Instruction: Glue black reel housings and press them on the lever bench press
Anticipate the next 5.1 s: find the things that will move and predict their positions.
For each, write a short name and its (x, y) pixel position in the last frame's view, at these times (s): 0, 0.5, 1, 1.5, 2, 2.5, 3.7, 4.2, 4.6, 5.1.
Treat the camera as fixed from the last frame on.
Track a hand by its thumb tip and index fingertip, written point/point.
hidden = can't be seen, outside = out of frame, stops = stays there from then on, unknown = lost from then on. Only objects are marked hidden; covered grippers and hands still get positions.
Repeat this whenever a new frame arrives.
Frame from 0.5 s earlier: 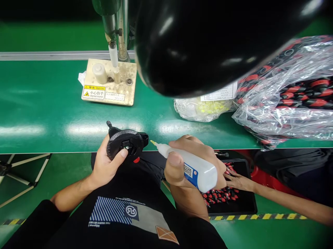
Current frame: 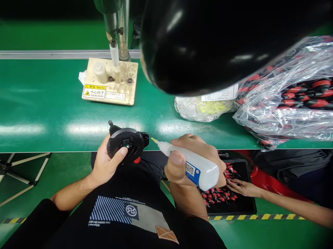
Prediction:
black reel housing: (127, 144) (125, 141) (118, 131) (120, 127) (120, 130) (121, 132) (111, 133) (103, 69) (105, 70) (107, 71)
white glue bottle with blue label: (190, 165) (208, 139) (190, 129) stops
press lever with black knob: (221, 40) (221, 40) (221, 40) (221, 40) (221, 40) (221, 40) (221, 40) (221, 40) (213, 91) (148, 110)
small yellow-green insert: hidden hidden hidden hidden hidden (142, 126) (129, 131) hidden hidden hidden
left hand: (127, 145)/(126, 134) (124, 138)/(124, 135) (121, 129)/(118, 128) (122, 125)/(118, 123) (120, 128)/(120, 124) (120, 131)/(120, 124) (106, 131)/(101, 120) (98, 62)/(99, 61) (94, 63)/(99, 52) (96, 64)/(102, 52)
right hand: (167, 150)/(171, 153) (221, 132)/(195, 132) (209, 127)/(188, 130) (148, 77)/(150, 65) (150, 114)/(149, 113) (141, 125)/(143, 125) (136, 142)/(134, 134) (140, 133)/(138, 133) unknown

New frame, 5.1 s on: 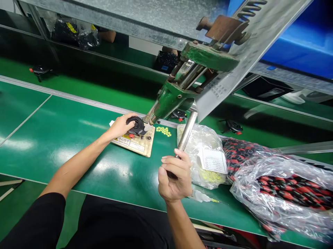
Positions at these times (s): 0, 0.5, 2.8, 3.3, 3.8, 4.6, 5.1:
black reel housing: (136, 126) (136, 124) (119, 96) stops
black reel housing: (41, 71) (41, 71) (46, 97) (66, 133) (84, 146) (148, 195) (153, 199)
white glue bottle with blue label: (200, 196) (200, 196) (200, 196) (200, 196) (196, 194) (204, 195) (234, 242)
press lever with black knob: (174, 172) (174, 171) (230, 156) stops
left hand: (133, 122)/(138, 116) (133, 122)/(138, 116) (38, 95)/(47, 101) (55, 134)/(51, 126) (84, 142)/(79, 136) (149, 192)/(144, 184) (154, 200)/(147, 193)
right hand: (162, 166)/(161, 167) (160, 167)/(160, 169) (138, 188)/(136, 182) (159, 206)/(161, 208) (192, 196)/(202, 193) (224, 198)/(204, 194) (226, 226)/(216, 218)

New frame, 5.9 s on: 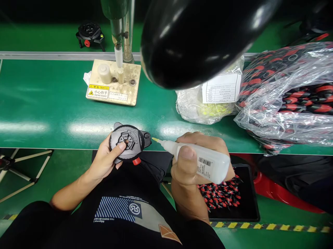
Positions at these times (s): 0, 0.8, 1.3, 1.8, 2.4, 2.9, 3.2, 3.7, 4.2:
black reel housing: (129, 142) (127, 142) (127, 142) (127, 141) (127, 142) (126, 142) (121, 133) (124, 128) (121, 127)
white glue bottle with blue label: (200, 160) (183, 163) (182, 162) (185, 165) (186, 166) (222, 159) (170, 134) (191, 128) (191, 128)
left hand: (127, 142)/(125, 138) (128, 146)/(124, 137) (130, 146)/(124, 137) (129, 148)/(123, 134) (129, 148)/(122, 134) (127, 147)/(121, 134) (121, 135)/(118, 126) (117, 128)/(128, 121) (115, 128)/(128, 118)
right hand: (183, 145)/(179, 144) (162, 147)/(163, 149) (163, 149)/(163, 148) (161, 149)/(163, 150) (165, 150)/(165, 152) (212, 150)/(205, 138) (179, 125)/(171, 134) (186, 125)/(164, 126) (144, 78)/(146, 70)

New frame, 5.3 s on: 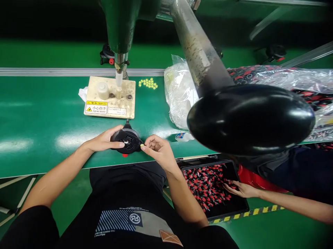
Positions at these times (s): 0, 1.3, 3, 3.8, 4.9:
black reel housing: (126, 140) (102, 84) (112, 91) (117, 90) (76, 75)
press lever with black knob: (251, 120) (251, 120) hidden (167, 130) hidden
left hand: (125, 144)/(131, 133) (105, 75)/(97, 74) (105, 91)/(103, 75) (106, 93)/(105, 78) (64, 67)/(56, 62)
right hand: (141, 147)/(146, 146) (138, 145)/(135, 148) unknown

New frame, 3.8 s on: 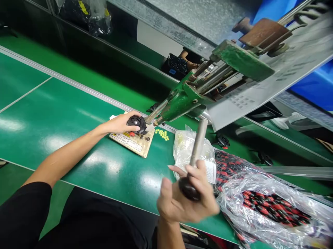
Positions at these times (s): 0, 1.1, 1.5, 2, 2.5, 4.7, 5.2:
black reel housing: (137, 124) (112, 99) (117, 88) (110, 81) (98, 75) (116, 84) (116, 84)
press lever with black knob: (190, 187) (245, 204) stops
left hand: (139, 129)/(141, 118) (115, 96)/(111, 90) (118, 85)/(112, 80) (110, 87)/(108, 78) (96, 82)/(97, 70) (32, 63)/(24, 59) (26, 51)/(21, 47)

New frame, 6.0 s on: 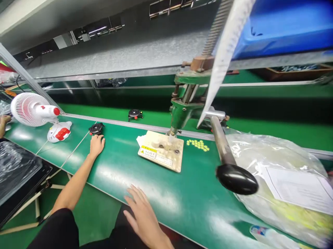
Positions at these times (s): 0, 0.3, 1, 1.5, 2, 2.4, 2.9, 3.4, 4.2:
black reel housing: (97, 129) (111, 146) (138, 182) (177, 204) (181, 210) (181, 212) stops
white glue bottle with blue label: (271, 237) (271, 237) (236, 229) (286, 247) outside outside outside outside outside
left hand: (105, 139)/(105, 136) (111, 157)/(111, 153) (137, 176)/(136, 174) (178, 201)/(173, 198) (183, 205)/(178, 200) (182, 208)/(178, 201) (183, 210)/(178, 201) (182, 210)/(176, 200) (180, 210)/(175, 200)
right hand: (126, 208)/(124, 197) outside (236, 236)/(232, 225) (323, 248)/(279, 234) outside (253, 246)/(257, 239) (253, 248)/(255, 239) (250, 247)/(255, 238) outside/(254, 242)

